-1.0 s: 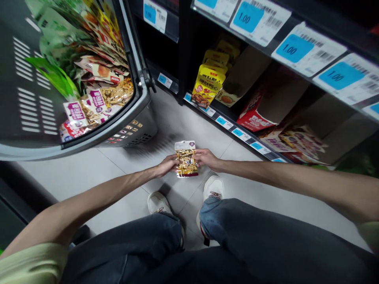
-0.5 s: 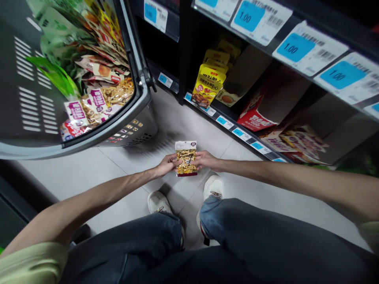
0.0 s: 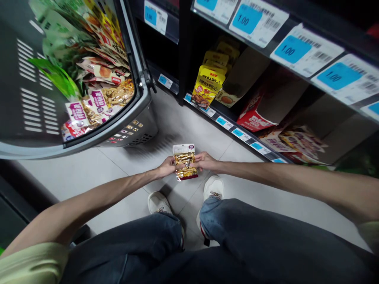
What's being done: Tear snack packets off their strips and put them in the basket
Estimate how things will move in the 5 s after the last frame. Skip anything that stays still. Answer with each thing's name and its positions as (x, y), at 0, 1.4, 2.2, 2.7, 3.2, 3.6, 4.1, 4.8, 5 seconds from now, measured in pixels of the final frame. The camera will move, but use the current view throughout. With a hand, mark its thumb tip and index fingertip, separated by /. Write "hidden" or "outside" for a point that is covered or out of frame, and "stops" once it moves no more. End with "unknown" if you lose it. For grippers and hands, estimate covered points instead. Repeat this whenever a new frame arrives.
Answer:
left hand: (188, 166)/(186, 162) (187, 164)/(186, 159) (180, 161)/(179, 157) (179, 161)/(180, 159) (181, 161)/(181, 160) (181, 161)/(180, 161) (181, 161)/(180, 160) (182, 165)/(181, 160) (182, 164)/(181, 160)
right hand: (189, 166)/(186, 163) (188, 157)/(189, 157) stops

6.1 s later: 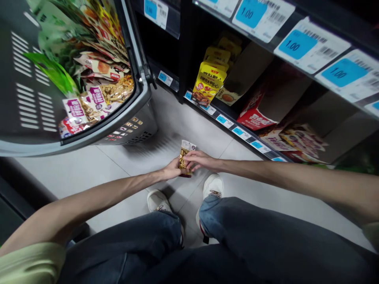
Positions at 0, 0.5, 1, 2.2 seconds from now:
purple-and-white noodle snack packet: (186, 159) (184, 155) (183, 158) (200, 154)
left hand: (193, 172)/(191, 160) (184, 167)/(185, 158) (189, 175)/(188, 150) (194, 164)/(197, 164)
right hand: (183, 158)/(185, 161) (190, 150)/(197, 146) (191, 149)/(194, 143) unknown

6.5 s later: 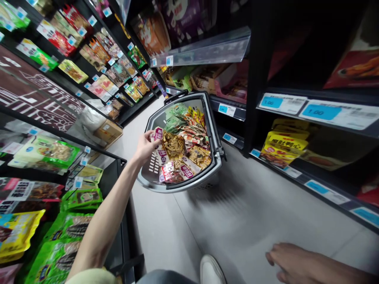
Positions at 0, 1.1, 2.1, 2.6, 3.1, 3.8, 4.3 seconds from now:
small bunch of purple-and-white noodle snack packets: (169, 144) (272, 206) (258, 205) (244, 200) (259, 208) (266, 202) (263, 201)
left hand: (162, 141)/(160, 135) (258, 205)/(267, 199) (250, 208)/(250, 196) (249, 207)/(245, 194) (256, 208)/(250, 196) (241, 189)/(246, 188) (283, 215)/(260, 183)
right hand: (282, 275)/(271, 266) (283, 211)/(273, 200) (280, 211)/(270, 202) (311, 198)/(301, 192) (277, 212)/(269, 202) (283, 202)/(278, 185) (269, 201)/(267, 187)

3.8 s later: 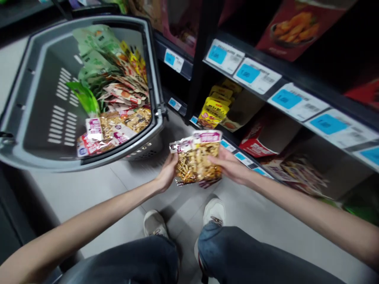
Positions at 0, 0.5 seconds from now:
left hand: (178, 152)/(183, 152) (206, 166)/(193, 145)
right hand: (207, 157)/(205, 145) (198, 158)/(198, 147)

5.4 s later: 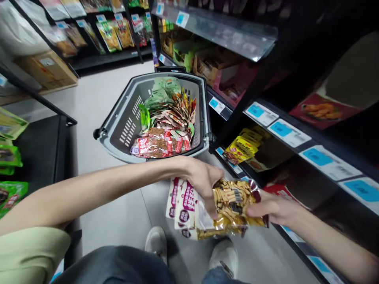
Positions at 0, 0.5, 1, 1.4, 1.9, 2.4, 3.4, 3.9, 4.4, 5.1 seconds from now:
thick bunch of purple-and-white noodle snack packets: (216, 207) (233, 202) (232, 175) (226, 180) (220, 180) (221, 184) (222, 184) (223, 186) (228, 190) (223, 188)
left hand: (214, 217)/(225, 198) (231, 178)/(234, 179) (233, 179)/(232, 166) (218, 182)/(218, 168) (217, 182)/(215, 172) (220, 185)/(219, 176) (219, 184)/(217, 173) (223, 187)/(221, 179) (225, 185)/(223, 179) (224, 184)/(215, 174)
right hand: (251, 207)/(224, 194) (253, 212)/(238, 197) (240, 192)/(235, 180) (242, 192)/(242, 186) (238, 191)/(233, 187) (234, 194)/(231, 184) (238, 191)/(238, 185) (242, 187)/(235, 182) (234, 194)/(229, 182) (242, 183)/(230, 181)

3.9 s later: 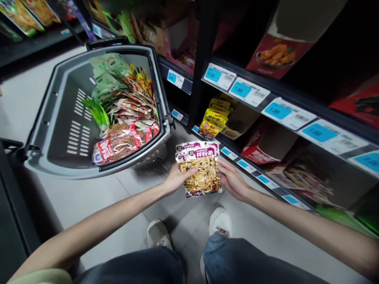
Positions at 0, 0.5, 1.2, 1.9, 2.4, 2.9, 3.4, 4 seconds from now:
thick bunch of purple-and-white noodle snack packets: (200, 168) (204, 171) (200, 170) (203, 167) (199, 169) (206, 156) (200, 142) (207, 144)
left hand: (198, 170)/(197, 161) (200, 168)/(199, 160) (200, 166)/(191, 158) (196, 167)/(196, 160) (189, 166)/(187, 154) (210, 154)/(204, 145) (209, 144)/(196, 135) (227, 154)/(212, 143)
right hand: (216, 163)/(212, 160) (209, 174)/(205, 163) (216, 159)/(206, 161) (213, 164)/(209, 161) (216, 163)/(214, 166) (202, 160)/(202, 152) (228, 145)/(213, 144) (234, 143)/(210, 146)

